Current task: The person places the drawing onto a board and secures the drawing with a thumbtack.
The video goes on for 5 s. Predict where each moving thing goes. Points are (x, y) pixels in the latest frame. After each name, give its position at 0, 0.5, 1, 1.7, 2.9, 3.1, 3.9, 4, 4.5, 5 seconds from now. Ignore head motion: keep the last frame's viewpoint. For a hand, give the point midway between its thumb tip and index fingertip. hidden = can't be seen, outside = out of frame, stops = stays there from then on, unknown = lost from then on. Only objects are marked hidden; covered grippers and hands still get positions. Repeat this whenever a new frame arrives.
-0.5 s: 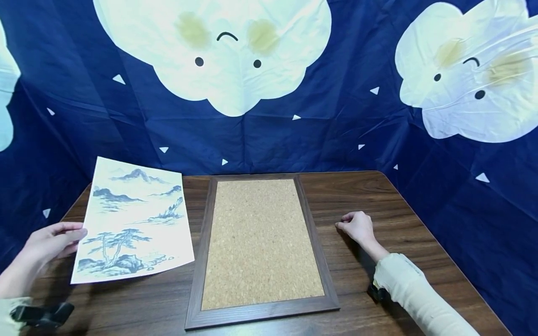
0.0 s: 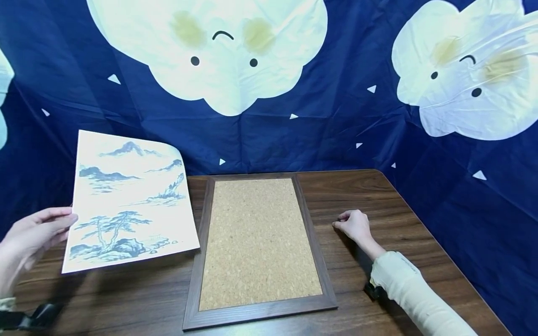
ink landscape drawing on paper: (130, 201) (187, 214) (248, 229) (257, 228) stops
small metal thumbtack: hidden hidden hidden hidden (334, 223) (333, 224) (333, 219) (330, 216) (304, 208) (289, 206)
right hand: (331, 222) (332, 223) (330, 220) (331, 221) (331, 224) (331, 225) (327, 220) (325, 217) (299, 210) (283, 208)

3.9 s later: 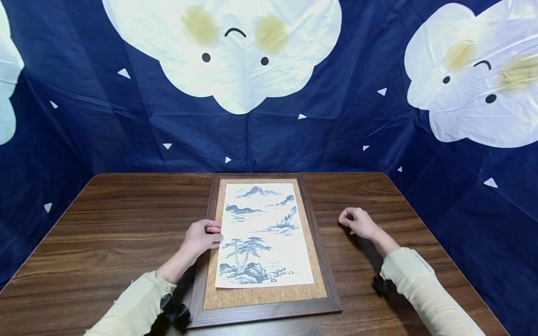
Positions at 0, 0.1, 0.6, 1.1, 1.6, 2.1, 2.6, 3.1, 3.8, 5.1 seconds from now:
small metal thumbtack: (340, 221) (337, 218) (311, 210) (296, 207) (288, 199) (276, 188) (265, 187) stops
left hand: (213, 234) (210, 233) (193, 226) (189, 229) (194, 233) stops
right hand: (334, 222) (331, 219) (306, 211) (290, 209) (281, 200) (269, 187) (258, 186) stops

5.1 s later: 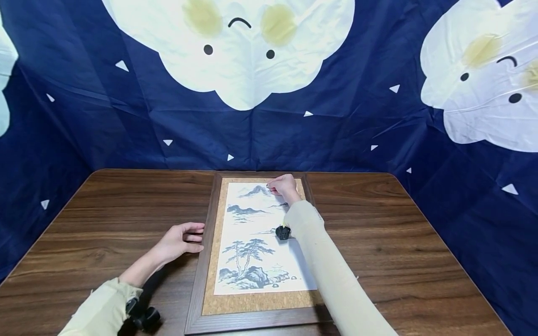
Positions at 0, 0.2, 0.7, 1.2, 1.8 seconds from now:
right hand: (261, 184) (261, 185) (262, 185) (262, 184) (282, 185)

